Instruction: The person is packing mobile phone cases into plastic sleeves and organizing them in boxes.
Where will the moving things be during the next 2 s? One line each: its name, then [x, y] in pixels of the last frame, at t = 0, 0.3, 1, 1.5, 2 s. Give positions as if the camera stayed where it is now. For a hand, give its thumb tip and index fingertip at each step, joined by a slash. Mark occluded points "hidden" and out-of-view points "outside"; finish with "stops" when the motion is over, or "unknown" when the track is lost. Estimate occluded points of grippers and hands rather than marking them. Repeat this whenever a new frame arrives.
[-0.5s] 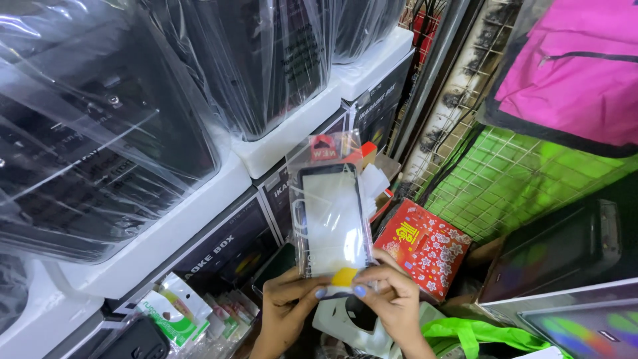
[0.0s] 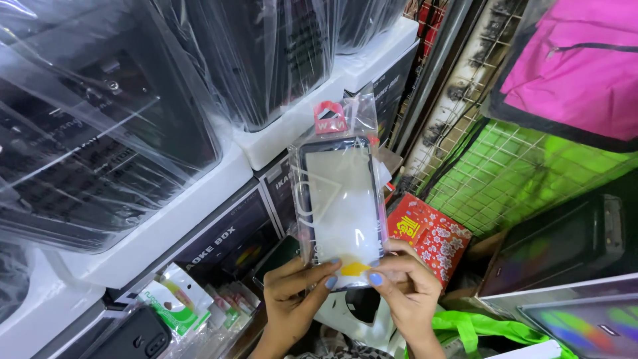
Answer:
black-rimmed clear phone case in plastic sleeve: [341, 202] [343, 207] [326, 220] [308, 227] [293, 242]
left hand: [330, 280]/[333, 260] [342, 309]/[339, 258] [335, 290]/[334, 279] [321, 296]/[318, 280] [309, 311]/[297, 277]
right hand: [374, 276]/[380, 268] [372, 280]/[377, 274] [341, 289]/[349, 271] [325, 290]/[329, 279] [312, 296]/[315, 286]

